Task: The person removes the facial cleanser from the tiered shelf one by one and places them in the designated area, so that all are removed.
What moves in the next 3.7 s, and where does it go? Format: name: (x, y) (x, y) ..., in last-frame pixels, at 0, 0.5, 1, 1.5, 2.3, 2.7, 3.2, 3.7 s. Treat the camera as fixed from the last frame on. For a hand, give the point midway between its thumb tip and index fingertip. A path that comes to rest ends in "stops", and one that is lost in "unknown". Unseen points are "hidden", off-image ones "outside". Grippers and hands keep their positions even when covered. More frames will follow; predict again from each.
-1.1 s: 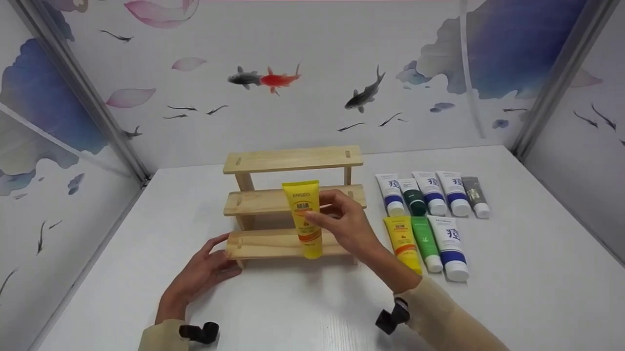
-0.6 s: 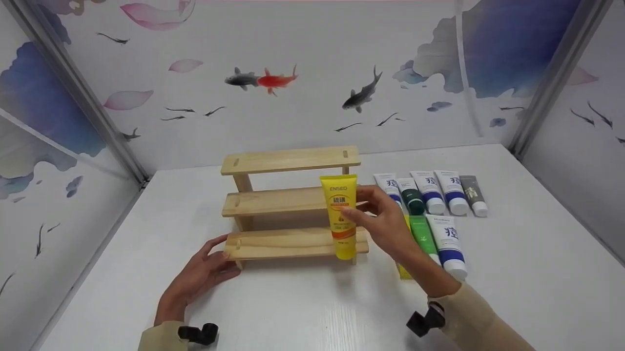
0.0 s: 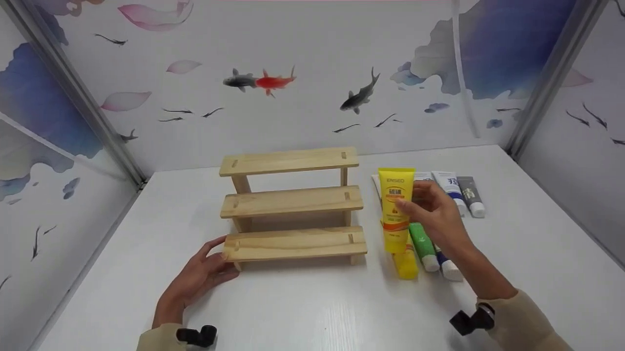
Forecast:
yellow facial cleanser tube: (395, 209) (442, 211) (464, 215) (474, 229) (472, 244) stops
right hand: (403, 194) (448, 193) (470, 196) (479, 210) (480, 227) (479, 228) (483, 230) (485, 230)

